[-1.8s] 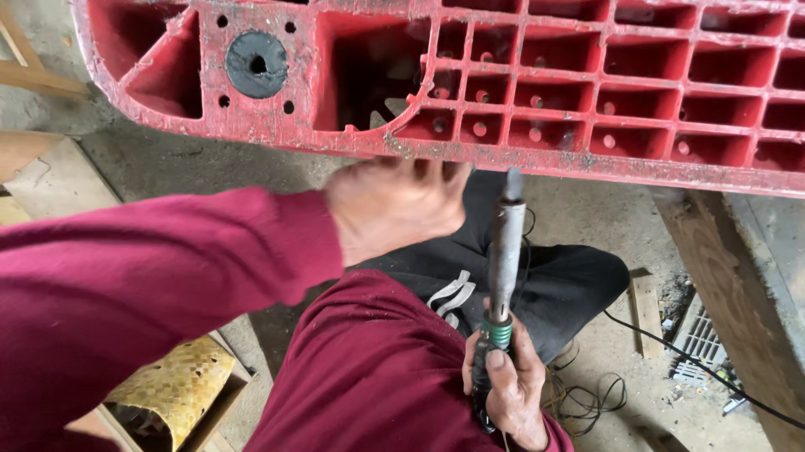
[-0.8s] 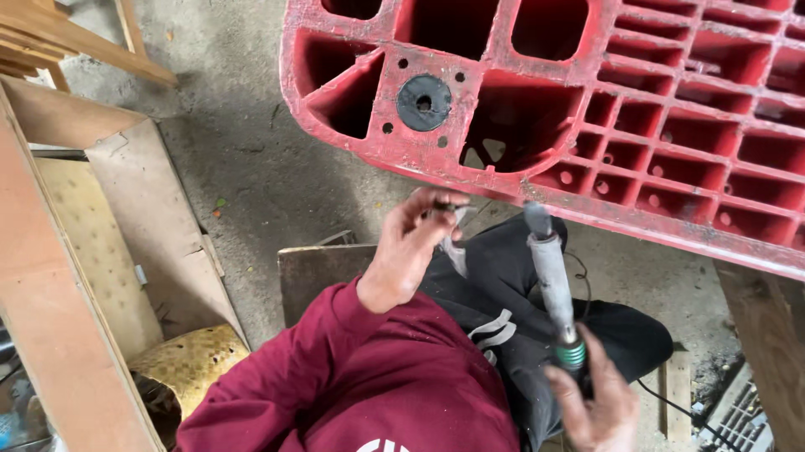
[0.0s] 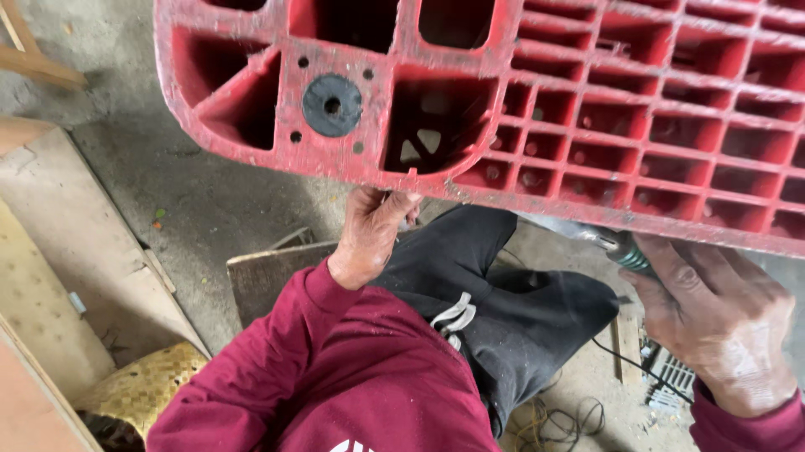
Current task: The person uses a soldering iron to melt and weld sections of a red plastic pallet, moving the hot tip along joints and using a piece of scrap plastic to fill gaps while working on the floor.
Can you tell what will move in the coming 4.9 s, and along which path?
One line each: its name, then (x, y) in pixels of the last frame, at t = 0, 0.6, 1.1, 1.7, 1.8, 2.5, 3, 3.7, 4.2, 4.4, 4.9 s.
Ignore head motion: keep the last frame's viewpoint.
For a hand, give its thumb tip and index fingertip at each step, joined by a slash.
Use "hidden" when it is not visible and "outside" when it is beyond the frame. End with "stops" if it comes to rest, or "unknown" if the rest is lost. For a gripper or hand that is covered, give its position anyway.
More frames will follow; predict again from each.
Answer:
soldering iron with green collar: (610, 242) (617, 239) (553, 275) (445, 306) (445, 307) (465, 305) (475, 298) (506, 299) (524, 279) (547, 257) (586, 235)
small gray scrap piece: (410, 218) (408, 217) (406, 216) (396, 210) (398, 213) hidden hidden hidden (401, 224) (406, 249) (410, 245)
left hand: (411, 192)/(418, 199) (418, 194)/(425, 199) (409, 194)/(412, 189) (380, 187)/(383, 181) (380, 194)/(386, 193) (378, 215)/(403, 200) (398, 202)/(400, 176) (443, 195)/(419, 196) (381, 238)/(391, 206) (395, 248)/(398, 211) (407, 245)/(419, 227)
right hand: (619, 270)/(642, 228) (640, 263)/(658, 224) (565, 323)/(577, 279) (471, 354)/(439, 314) (470, 354)/(433, 314) (482, 352)/(464, 311) (501, 345)/(468, 308) (504, 351)/(504, 307) (528, 325)/(555, 281) (564, 295)/(588, 256) (603, 254)/(624, 228)

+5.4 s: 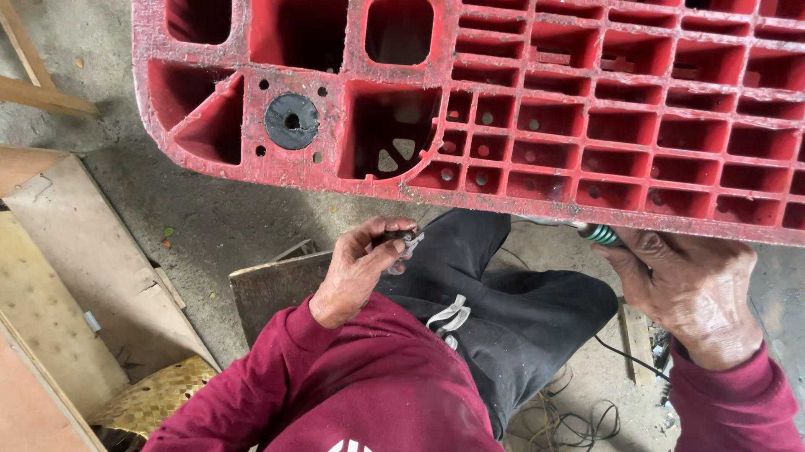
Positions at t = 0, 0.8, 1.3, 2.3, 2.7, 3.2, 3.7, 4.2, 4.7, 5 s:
soldering iron with green collar: (579, 226) (534, 287) (502, 296) (489, 276) (489, 273) (625, 300) (675, 309) (687, 307) (757, 318) (762, 331)
small gray scrap piece: (405, 244) hidden hidden hidden hidden (587, 276) (627, 243) (721, 257) hidden hidden
red plastic pallet: (475, 107) (475, 107) (475, 107) (475, 107) (475, 107) (475, 107) (475, 107) (475, 107) outside outside
left hand: (400, 243)/(411, 228) (407, 185)/(430, 172) (427, 182)/(433, 164) (375, 179)/(383, 124) (385, 204)/(399, 144) (599, 282)/(623, 255) (637, 253)/(671, 185) (723, 250)/outside outside outside
right hand: (593, 244)/(612, 209) (533, 327)/(553, 291) (500, 337)/(506, 304) (483, 322)/(487, 285) (482, 320)/(487, 283) (592, 338)/(578, 296) (635, 341)/(624, 302) (646, 333)/(636, 298) (705, 343)/(688, 301) (714, 354)/(696, 308)

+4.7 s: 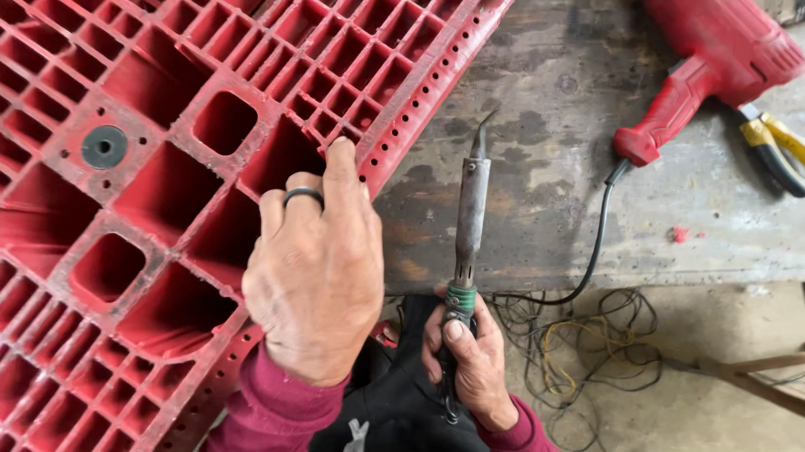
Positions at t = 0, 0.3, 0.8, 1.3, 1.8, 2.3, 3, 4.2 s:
soldering iron with green collar: (465, 261) (478, 263) (474, 346) (463, 364) (512, 392) (495, 413) (488, 386) (479, 378)
red plastic pallet: (176, 176) (184, 164) (256, 202) (264, 210) (283, 251) (311, 252) (332, 274) (337, 289)
left hand: (354, 188)/(338, 141) (315, 244)/(307, 197) (170, 389)/(173, 341) (111, 422)/(92, 394) (414, 305)/(402, 267) (344, 339)/(370, 305) (360, 361)/(378, 333) (380, 328)/(378, 301)
right hand: (453, 325)/(440, 290) (465, 324)/(449, 287) (462, 401)/(460, 370) (453, 416)/(460, 398) (506, 442)/(494, 403) outside/(501, 430) (502, 423)/(505, 392) (490, 412)/(508, 397)

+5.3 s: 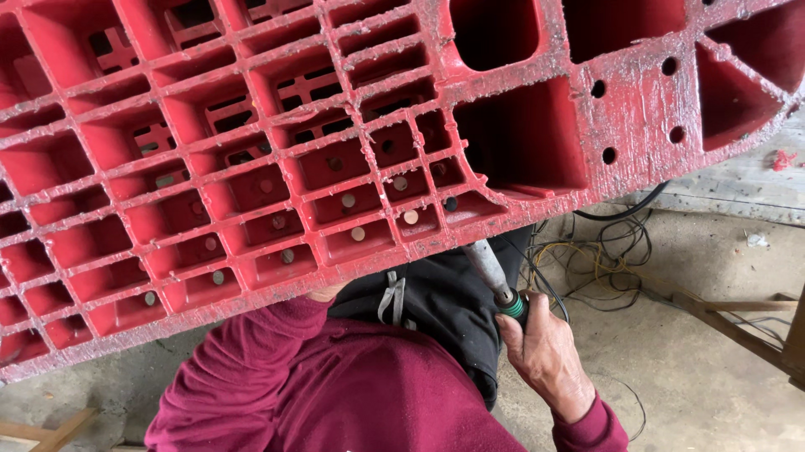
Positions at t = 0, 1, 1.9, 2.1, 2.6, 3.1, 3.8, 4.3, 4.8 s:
soldering iron with green collar: (498, 284) (500, 283) (514, 292) (516, 291) (518, 290) (527, 291) (550, 296) (537, 295) (536, 300)
small gray scrap piece: hidden hidden hidden hidden hidden (417, 279) (168, 319) (202, 404) hidden
left hand: (392, 209)/(390, 174) (386, 228)/(392, 205) (395, 211)/(405, 185) (392, 211)/(399, 188) (371, 207)/(373, 192) (381, 295)/(365, 286) (111, 359)/(137, 332) (221, 361)/(190, 385) (433, 235)/(441, 199)
right hand: (501, 317)/(523, 297) (503, 315)/(522, 297) (523, 324)/(537, 310) (523, 322)/(538, 312) (524, 322)/(547, 315) (533, 323)/(560, 319) (558, 332)/(583, 323) (545, 325)/(557, 298) (546, 333)/(556, 321)

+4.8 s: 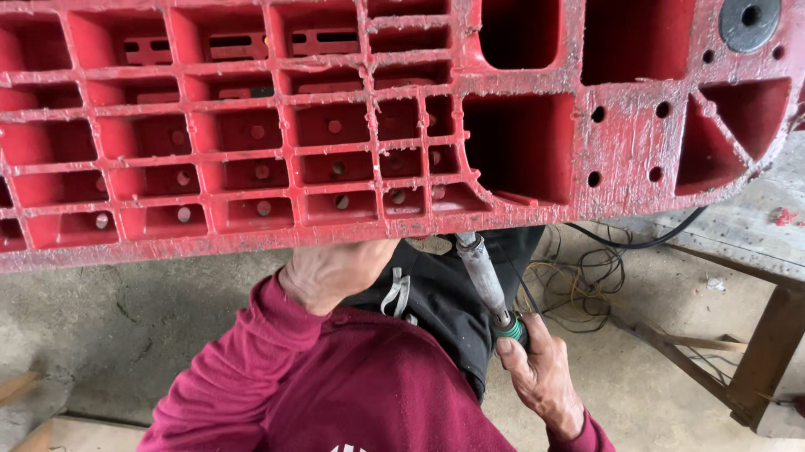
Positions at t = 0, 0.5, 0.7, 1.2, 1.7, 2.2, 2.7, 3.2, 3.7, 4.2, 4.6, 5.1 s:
soldering iron with green collar: (497, 306) (504, 311) (501, 309) (497, 301) (498, 301) (499, 311) (488, 307) (480, 296) (475, 290) (465, 282) (463, 279) (453, 279)
left hand: (407, 210)/(421, 169) (419, 199)/(416, 146) (418, 198)/(418, 147) (421, 192)/(424, 140) (421, 194)/(430, 142) (429, 195)/(428, 136) (428, 193)/(429, 140) (422, 191)/(425, 143) (415, 194)/(425, 157) (407, 194)/(401, 150) (414, 201)/(407, 178) (436, 201)/(454, 173)
right hand: (501, 339)/(513, 330) (507, 340)/(524, 335) (507, 338)/(527, 333) (500, 330)/(524, 325) (499, 329)/(523, 329) (510, 337)/(505, 345) (493, 333)/(492, 331) (481, 324)/(489, 320) (476, 314)/(488, 316) (470, 307)/(462, 305) (467, 300)/(462, 298) (453, 301)/(454, 295)

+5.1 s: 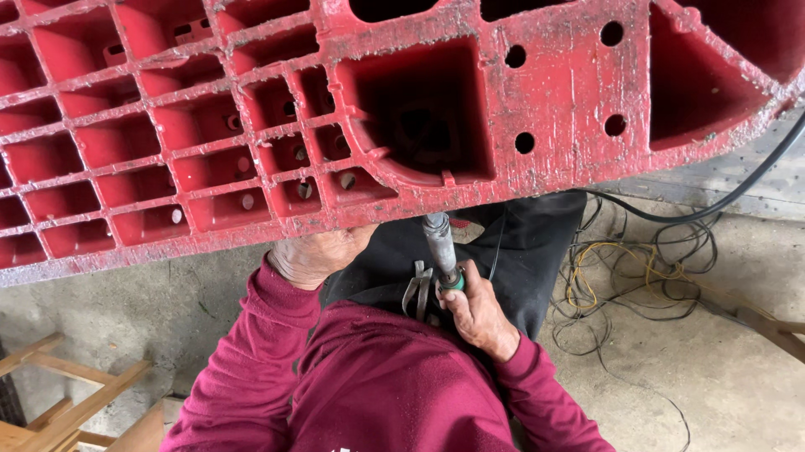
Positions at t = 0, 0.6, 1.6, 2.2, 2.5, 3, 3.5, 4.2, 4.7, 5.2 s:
soldering iron with green collar: (447, 266) (488, 285) (464, 331) (489, 328) (494, 330) (507, 342) (527, 349) (530, 348) (537, 353) (507, 359)
left hand: (389, 194)/(398, 165) (378, 194)/(373, 154) (340, 190)/(331, 142) stops
right hand: (444, 289)/(451, 282) (485, 326)/(501, 291) (465, 419)/(462, 364) (497, 391)/(508, 363) (500, 387)/(511, 357) (527, 411)/(534, 351) (549, 409)/(558, 353) (553, 404)/(563, 350) (556, 416)/(571, 354) (529, 429)/(538, 365)

